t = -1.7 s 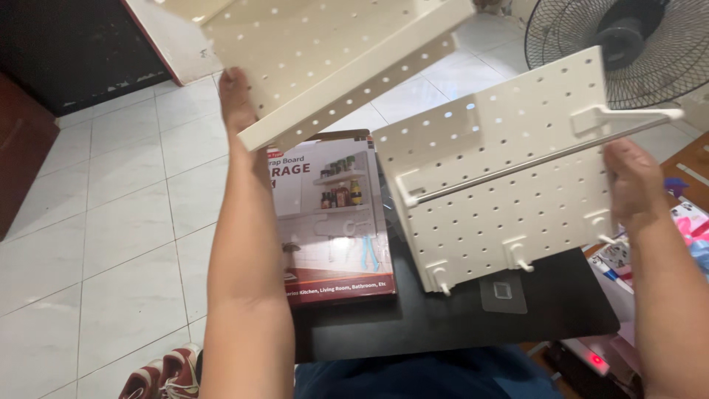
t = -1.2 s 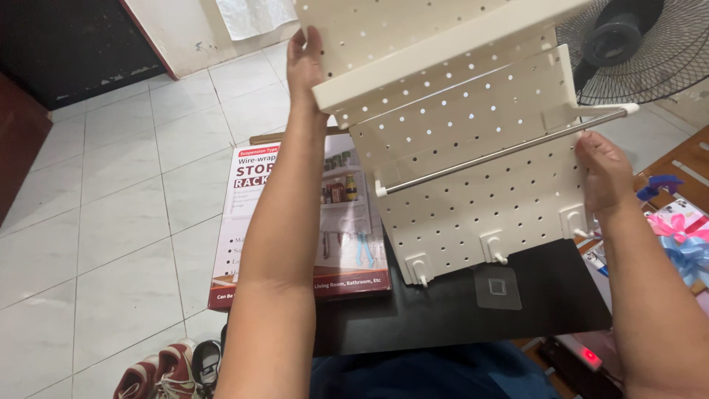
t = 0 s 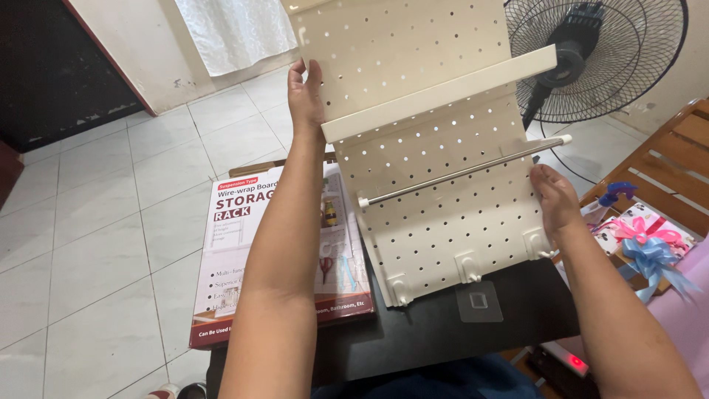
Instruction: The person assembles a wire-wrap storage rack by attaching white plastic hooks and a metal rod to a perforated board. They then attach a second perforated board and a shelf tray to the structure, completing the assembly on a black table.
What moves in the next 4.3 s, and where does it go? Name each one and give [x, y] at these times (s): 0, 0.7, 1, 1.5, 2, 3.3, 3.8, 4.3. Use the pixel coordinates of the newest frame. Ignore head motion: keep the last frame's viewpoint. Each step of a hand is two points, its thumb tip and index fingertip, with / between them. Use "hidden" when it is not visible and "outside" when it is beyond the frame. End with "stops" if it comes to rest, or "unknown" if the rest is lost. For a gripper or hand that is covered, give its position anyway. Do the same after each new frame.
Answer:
white pegboard with metal rod and hooks: [449, 199] [447, 205] [457, 201] [499, 202] [484, 221] [463, 231] stops
plain white pegboard: [410, 64] [408, 71] [392, 70] [296, 153] [293, 226] [282, 233] stops
white shelf tray: [438, 94] [435, 85] [418, 83] [299, 178] [285, 259] [290, 267] [324, 237] [323, 231]
white shelf tray: hidden hidden [323, 18] [254, 80] [275, 150] [286, 169] stops
left hand: [313, 62]/[312, 59] [319, 64]/[318, 66] [302, 68]/[300, 71] [202, 150]/[207, 151] [199, 220]/[209, 222] [124, 273]/[166, 246] [198, 252]/[219, 249] [202, 238]/[223, 250]
right hand: [535, 168]/[523, 170] [535, 176]/[528, 176] [548, 178]/[542, 175] [587, 183]/[577, 180] [560, 198]/[549, 201] [534, 205]/[535, 200] [414, 225]/[409, 221] [410, 212]/[411, 225]

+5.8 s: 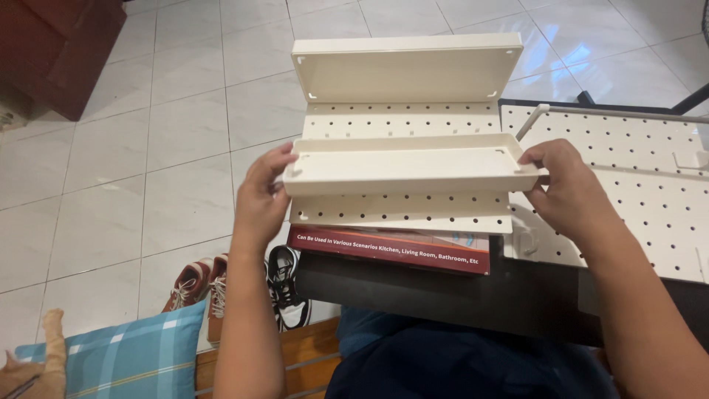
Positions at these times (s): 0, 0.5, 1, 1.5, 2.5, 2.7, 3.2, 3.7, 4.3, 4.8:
left hand: [291, 180]/[295, 152] [273, 153]/[283, 137] [299, 60]/[315, 66] [299, 54]/[316, 69] [302, 51]/[313, 78] [301, 52]/[313, 77] [305, 42]/[321, 68] [310, 44]/[321, 64] [313, 53]/[315, 76] [318, 58]/[316, 78]
right hand: [523, 180]/[528, 158] [540, 152]/[543, 125] [502, 52]/[496, 64] [499, 40]/[498, 59] [494, 36]/[501, 56] [494, 50]/[501, 64] [494, 37]/[501, 54] [490, 34]/[501, 53] [483, 45]/[488, 65] [484, 44]/[487, 70]

